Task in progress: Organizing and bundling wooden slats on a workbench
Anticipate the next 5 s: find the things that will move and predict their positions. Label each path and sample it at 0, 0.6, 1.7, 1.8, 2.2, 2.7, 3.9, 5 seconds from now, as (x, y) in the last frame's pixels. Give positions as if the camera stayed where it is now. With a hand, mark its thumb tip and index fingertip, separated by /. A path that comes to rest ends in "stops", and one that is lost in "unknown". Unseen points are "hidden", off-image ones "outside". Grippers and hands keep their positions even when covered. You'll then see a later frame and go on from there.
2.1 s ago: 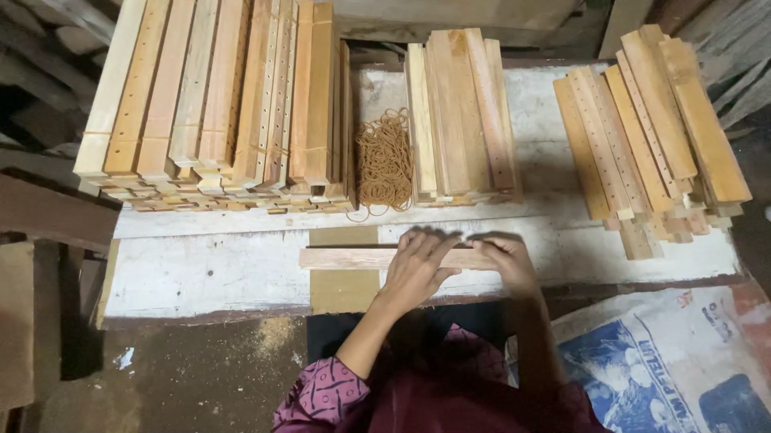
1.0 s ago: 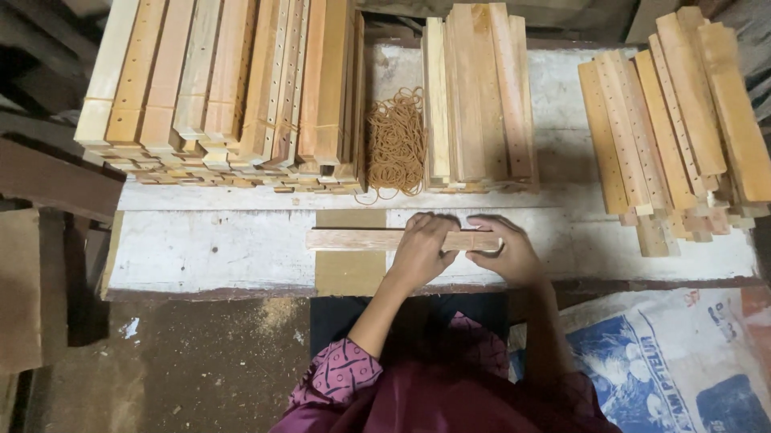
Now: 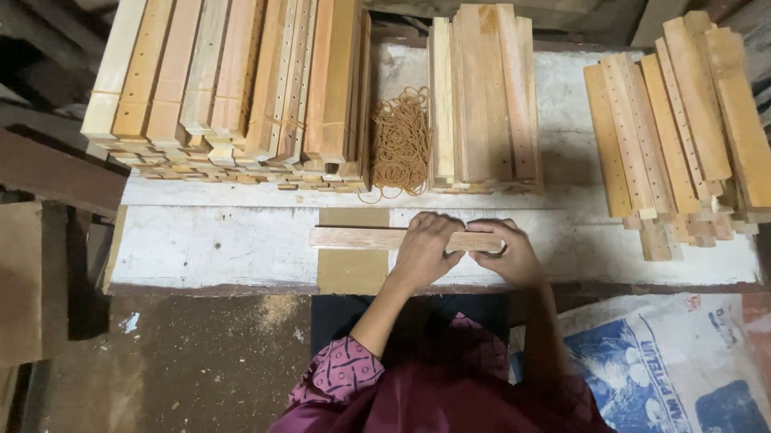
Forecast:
pale wooden slat bundle: (406, 239) (406, 240) (399, 233) (429, 237) (450, 239) (399, 236) (397, 240) (390, 244)
tan rubber band: (470, 242) (474, 240) hidden hidden (361, 267) (326, 242) (332, 247) (315, 248)
tan rubber band: hidden hidden hidden hidden hidden hidden (366, 195) (489, 231)
left hand: (459, 255)/(461, 231) (460, 255)/(461, 231) (418, 260)/(387, 244) (443, 256)/(413, 228) (458, 254)/(463, 226) (414, 243)/(417, 230) (447, 246)/(445, 242) (462, 252)/(454, 227)
right hand: (469, 256)/(469, 225) (466, 257)/(467, 229) (421, 254)/(430, 231) (427, 259)/(437, 236) (492, 257)/(503, 231) (482, 227)/(486, 218) (375, 205)/(371, 201) (473, 244)/(480, 213)

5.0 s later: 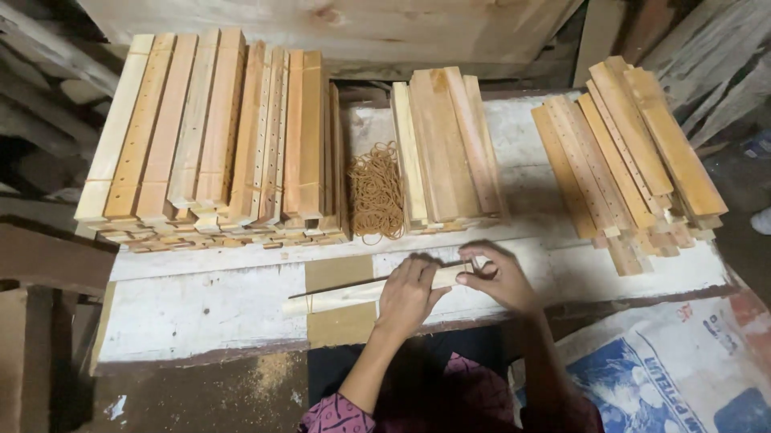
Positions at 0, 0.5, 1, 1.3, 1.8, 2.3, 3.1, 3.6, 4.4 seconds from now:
pale wooden slat bundle: (379, 290) (377, 278) (380, 295) (380, 294) (380, 292) (382, 293) (379, 294) (371, 283) (315, 126)
tan rubber band: (307, 303) (306, 304) (309, 305) (310, 305) (309, 304) (315, 304) (310, 304) (317, 270) hidden
tan rubber band: (471, 266) (462, 273) (453, 280) (452, 280) (443, 281) (441, 282) (440, 282) hidden hidden
left hand: (448, 290)/(437, 266) (445, 265)/(431, 241) (451, 298)/(441, 268) (447, 297)/(439, 273) (401, 310)/(389, 269) (318, 321)/(312, 294) (329, 309)/(303, 274) (405, 313)/(396, 300) (309, 130)/(310, 131)
right hand: (458, 281)/(461, 250) (495, 298)/(487, 284) (451, 262)/(447, 258) (454, 293)/(450, 267) (444, 299)/(439, 267) (444, 296)/(440, 268) (425, 296)/(427, 272) (420, 306)/(417, 286) (320, 141)/(316, 124)

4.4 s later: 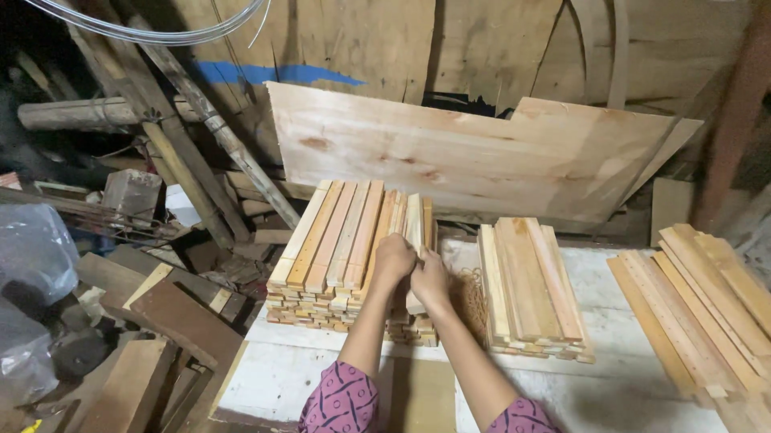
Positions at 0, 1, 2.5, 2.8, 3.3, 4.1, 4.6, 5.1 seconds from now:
pale wooden slat bundle: (416, 250) (397, 258) stops
orange drilled slat bundle: (651, 327) (651, 327) (652, 318) (645, 316) (640, 323) (482, 407) (461, 402) (465, 402)
left hand: (412, 252)/(411, 253) (522, 309)/(511, 295) (671, 379)/(653, 359) (673, 377)/(655, 361) (666, 379)/(640, 357) (412, 397)/(387, 393) (392, 398)/(378, 391) (392, 392)/(382, 383)
right hand: (417, 262)/(416, 249) (495, 321)/(495, 304) (680, 384)/(698, 376) (684, 375)/(701, 369) (655, 393)/(678, 387) (562, 404)/(573, 395) (545, 402)/(556, 398) outside/(566, 412)

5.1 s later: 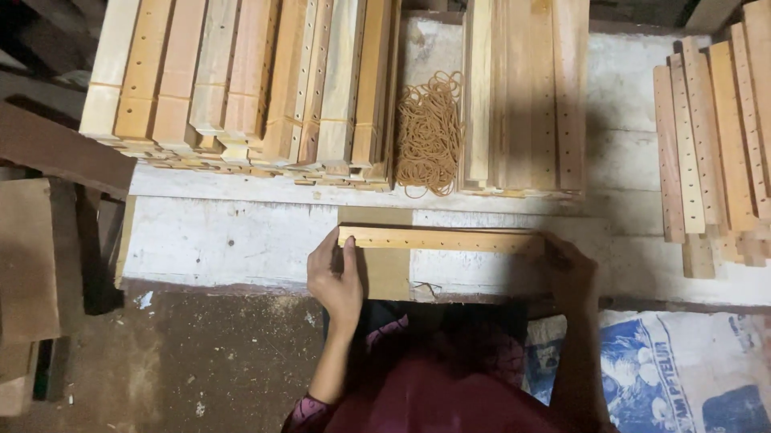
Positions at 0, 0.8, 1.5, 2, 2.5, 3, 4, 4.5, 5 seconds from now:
orange drilled slat bundle: (438, 239) (440, 236) (427, 237) (422, 236) (425, 236) (421, 243) (423, 241) (416, 239) (423, 236)
tan rubber band: hidden hidden hidden hidden hidden hidden (514, 257) (522, 243) (493, 245)
left hand: (353, 241)/(339, 231) (351, 240)/(339, 232) (334, 243)/(321, 235) (332, 242)/(319, 235) (330, 247)/(309, 235) (419, 244)/(420, 237) (517, 258)/(515, 228) (488, 252)/(484, 227) (493, 249)/(488, 221)
right hand: (534, 254)/(543, 234) (535, 243)/(541, 233) (519, 239)/(528, 230) (509, 242)/(526, 226) (511, 241)/(531, 224) (445, 174)/(434, 163) (518, 265)/(510, 265) (505, 257)/(528, 220) (474, 270)/(472, 246)

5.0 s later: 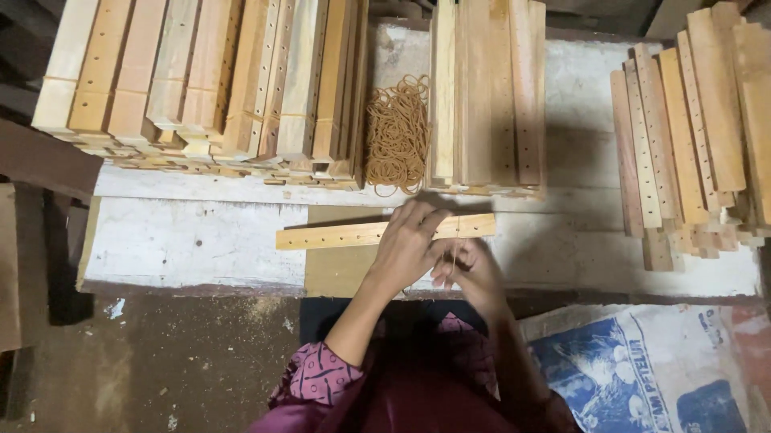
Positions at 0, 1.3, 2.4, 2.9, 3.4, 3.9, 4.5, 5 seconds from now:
orange drilled slat bundle: (385, 232) (382, 245) (395, 230) (408, 241) (382, 230) (387, 240) stops
tan rubber band: (457, 241) (459, 249) hidden (330, 266) (305, 237) stops
left hand: (453, 243)/(448, 216) (451, 262)/(450, 239) (413, 262)/(411, 263) (434, 249)/(435, 217) (401, 243)/(401, 214) (434, 255)/(425, 231) (309, 263)/(307, 228) (317, 261)/(308, 231)
right hand: (438, 266)/(436, 243) (463, 262)/(459, 236) (428, 272)/(433, 241) (518, 246)/(520, 219) (472, 224)/(481, 211) (472, 242)/(483, 224) (472, 254)/(480, 224) (469, 250)/(478, 223)

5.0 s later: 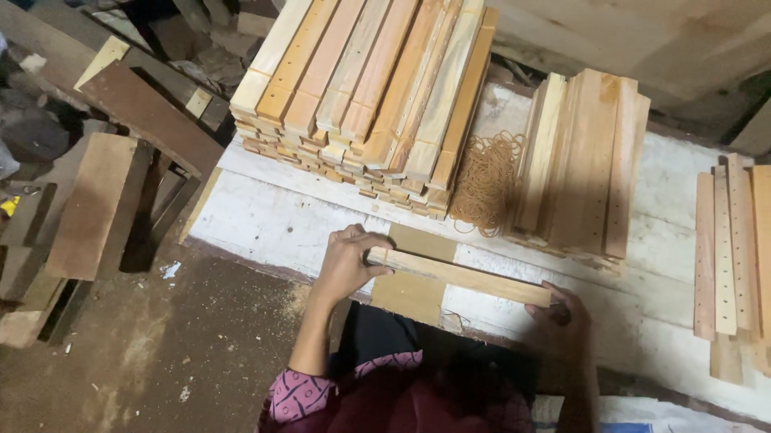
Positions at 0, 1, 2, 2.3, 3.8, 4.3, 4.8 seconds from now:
tan rubber band: hidden (503, 237) (523, 295) (547, 318) (539, 304) (537, 300) (528, 298)
left hand: (392, 277)/(392, 248) (498, 280)/(497, 266) (519, 292)/(523, 278) (555, 329)/(558, 301) (543, 320)/(548, 292) (527, 318)/(531, 293) (517, 313)/(521, 292)
right hand: (531, 307)/(544, 284) (504, 231)/(501, 229) (537, 313)/(540, 303) (560, 331)/(546, 319) (564, 310)/(559, 297) (545, 310)/(552, 289) (522, 314)/(526, 290)

